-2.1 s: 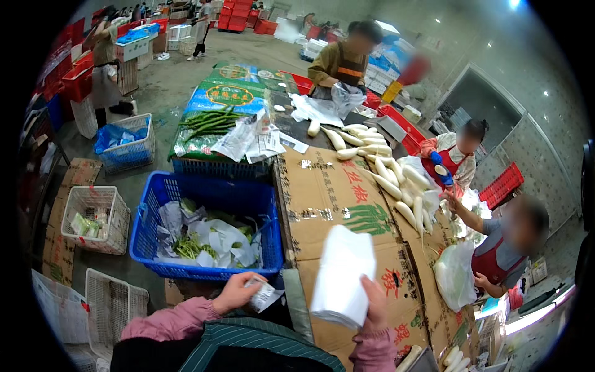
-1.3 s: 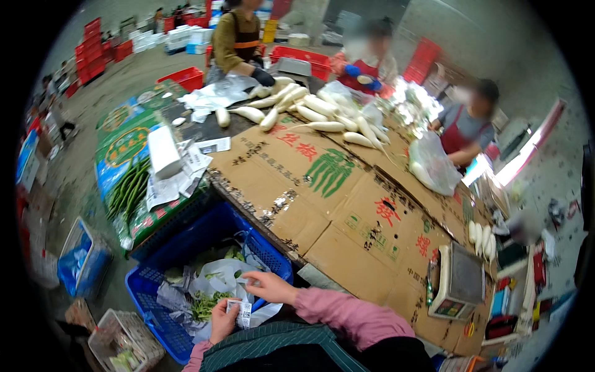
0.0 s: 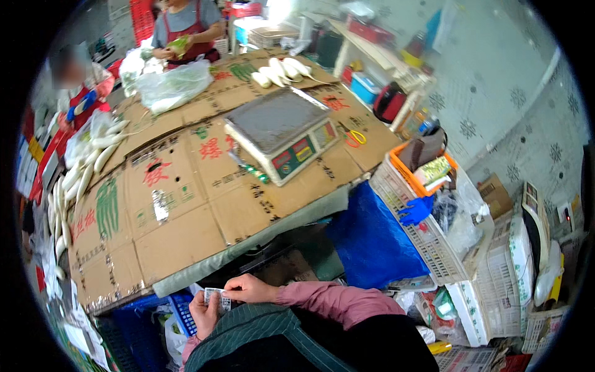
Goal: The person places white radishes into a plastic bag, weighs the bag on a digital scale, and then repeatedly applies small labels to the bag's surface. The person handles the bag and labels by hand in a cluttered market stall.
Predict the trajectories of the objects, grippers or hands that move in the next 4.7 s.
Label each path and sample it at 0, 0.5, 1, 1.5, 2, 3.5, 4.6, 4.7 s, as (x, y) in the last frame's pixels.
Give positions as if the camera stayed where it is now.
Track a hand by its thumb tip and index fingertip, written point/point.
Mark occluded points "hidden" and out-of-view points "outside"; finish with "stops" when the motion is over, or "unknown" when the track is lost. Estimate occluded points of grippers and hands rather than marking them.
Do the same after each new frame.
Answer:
strip of printed labels: (218, 298) (271, 268) (252, 265) (203, 292) (229, 289) (240, 259) (244, 255) (255, 254)
left hand: (216, 293)/(216, 299) (270, 264)/(269, 267) (252, 259)/(248, 262) (193, 283)/(199, 284) (227, 280)/(231, 284) (231, 238)/(225, 242) (239, 247)/(231, 248) (252, 246)/(248, 251)
right hand: (225, 295)/(228, 297) (281, 264)/(277, 264) (287, 258)/(282, 252) (264, 280)/(260, 277) (263, 298)/(261, 296) (446, 229)/(446, 228) (485, 229)/(488, 223) (484, 217)/(487, 212)

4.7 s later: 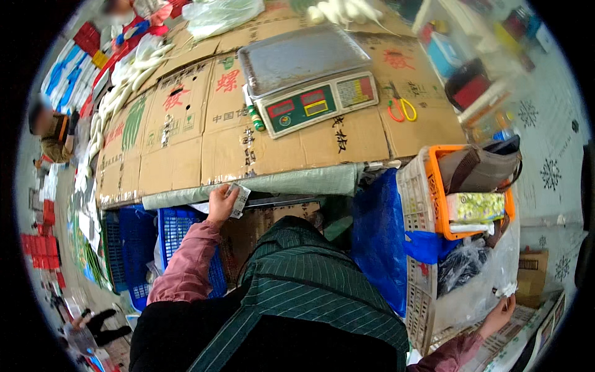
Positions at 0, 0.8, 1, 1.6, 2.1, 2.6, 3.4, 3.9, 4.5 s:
strip of printed labels: (237, 199) (275, 219) (248, 193) (192, 191) (180, 193) (180, 176) stops
orange basket with handbag and tissue pack: (471, 191) (471, 191) (471, 191) (471, 191) (469, 191) (478, 209) (488, 242) (486, 252) (491, 242)
stack of clear plastic bags: hidden hidden hidden hidden hidden hidden (474, 190) (491, 167) (415, 120)
left hand: (236, 190)/(234, 193) (275, 206)/(272, 209) (245, 184)/(244, 182) (187, 181)/(179, 182) (174, 179)/(158, 176) (289, 128)/(290, 114) (459, 198)/(450, 183) (489, 163)/(491, 157) (389, 85)/(390, 83)
right hand: (505, 298)/(512, 294) (513, 202)/(518, 195) (480, 232)/(479, 233) (480, 238)/(473, 242) (472, 225)/(468, 224) (484, 242)/(478, 233) (481, 299)/(476, 288) (477, 306)/(474, 295) (482, 293)/(478, 282)

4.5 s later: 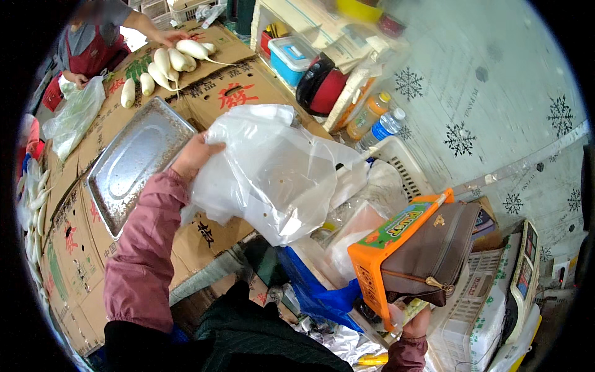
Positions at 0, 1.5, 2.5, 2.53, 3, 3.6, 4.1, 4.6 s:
orange basket with handbag and tissue pack: (409, 256) (418, 261) (434, 259) (435, 260) (428, 260) (421, 251) (407, 242) (375, 228)
stack of clear plastic bags: (270, 172) (238, 149) stops
large translucent plastic bag: (349, 246) (349, 246) (362, 236) (362, 234) (364, 219) (371, 204) (335, 149) (313, 144)
left hand: (226, 148)/(229, 141) (342, 204)/(347, 194) (369, 220)/(373, 212) (369, 217)/(373, 209) (356, 213)/(360, 203) (363, 202)/(369, 189) (299, 155)/(304, 138) (282, 156)/(288, 140)
right hand: (425, 293)/(416, 284) (432, 303)/(421, 297) (442, 308)/(432, 300) (441, 307)/(432, 300) (441, 301)/(430, 293) (435, 290)/(427, 283) (424, 278)/(417, 269) (392, 261)/(387, 255)

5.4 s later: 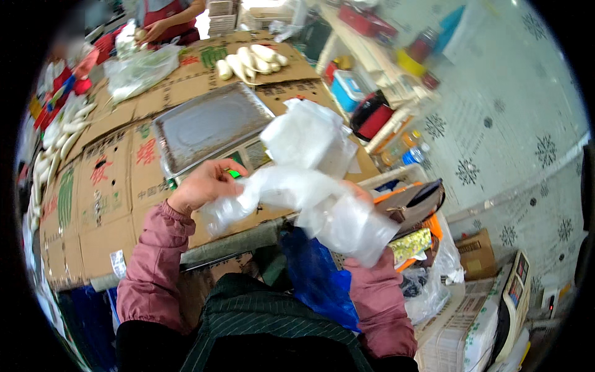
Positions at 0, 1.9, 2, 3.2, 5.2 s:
orange basket with handbag and tissue pack: (409, 228) (409, 228) (409, 228) (409, 248) (410, 252)
large translucent plastic bag: (302, 200) (312, 239) (322, 232) hidden hidden
left hand: (241, 191)/(243, 180) (237, 199)/(243, 195) (227, 192)/(232, 187) (396, 263)/(399, 257) (393, 330)/(393, 331)
right hand: (339, 199)/(328, 188) (381, 268)/(375, 258) (389, 263)/(380, 254) unknown

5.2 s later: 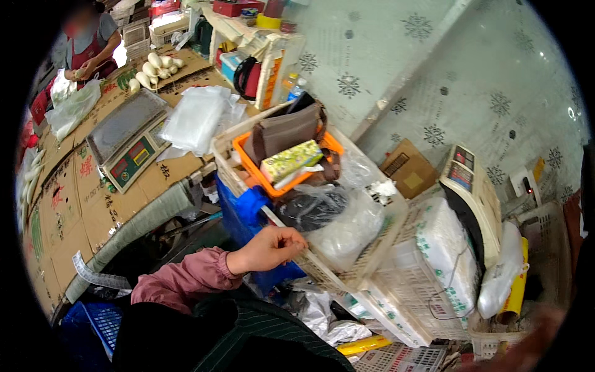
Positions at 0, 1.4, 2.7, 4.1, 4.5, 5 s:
orange basket with handbag and tissue pack: (288, 153) (305, 140) (288, 138) (273, 126) stops
stack of clear plastic bags: (200, 119) (200, 119) (200, 119) (200, 119) (200, 119) (217, 117)
blue rubber glove: (251, 205) (251, 205) (251, 205) (259, 206) (285, 213) (271, 204)
left hand: (308, 246)/(311, 248) (267, 164)/(270, 146) (237, 157)/(243, 135) (226, 190)/(230, 185) (234, 193)/(238, 189) (203, 114)/(193, 102)
right hand: (462, 336)/(481, 304) (332, 206)/(334, 201) (304, 218)/(322, 202) (266, 211)/(272, 205) (302, 217)/(302, 215) (292, 201)/(296, 193)

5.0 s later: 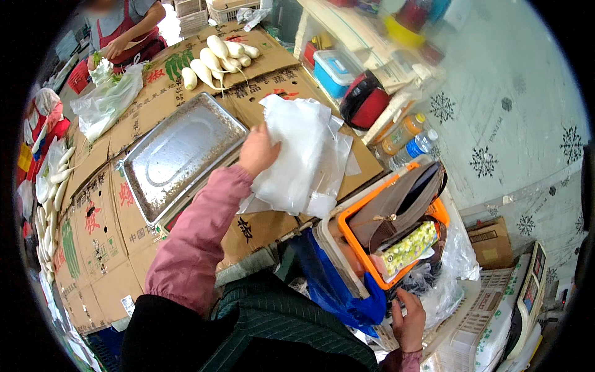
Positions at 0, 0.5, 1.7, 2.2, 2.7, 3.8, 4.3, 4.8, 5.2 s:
strip of printed labels: (128, 305) (128, 305) (128, 305) (128, 305) (128, 305) (135, 304) (136, 303) (139, 336) (136, 329)
stack of clear plastic bags: (299, 153) (312, 155) (312, 149) (325, 142) (370, 91) (47, 228) (94, 257) (102, 264) (102, 264)
left hand: (279, 146)/(264, 125) (301, 150)/(281, 138) (333, 198)/(328, 162) (322, 194)/(320, 165) (325, 244)/(321, 189) (139, 301)/(134, 306) (138, 301)/(139, 303) (141, 334)/(145, 334) (136, 326)/(138, 324)
right hand: (394, 303)/(398, 292) (372, 298)/(375, 291) (347, 138)/(352, 138) (373, 113)/(372, 111) (429, 15)/(416, 16) (56, 246)/(52, 244) (111, 285)/(106, 282) (127, 302)/(108, 284) (123, 275)/(117, 266)

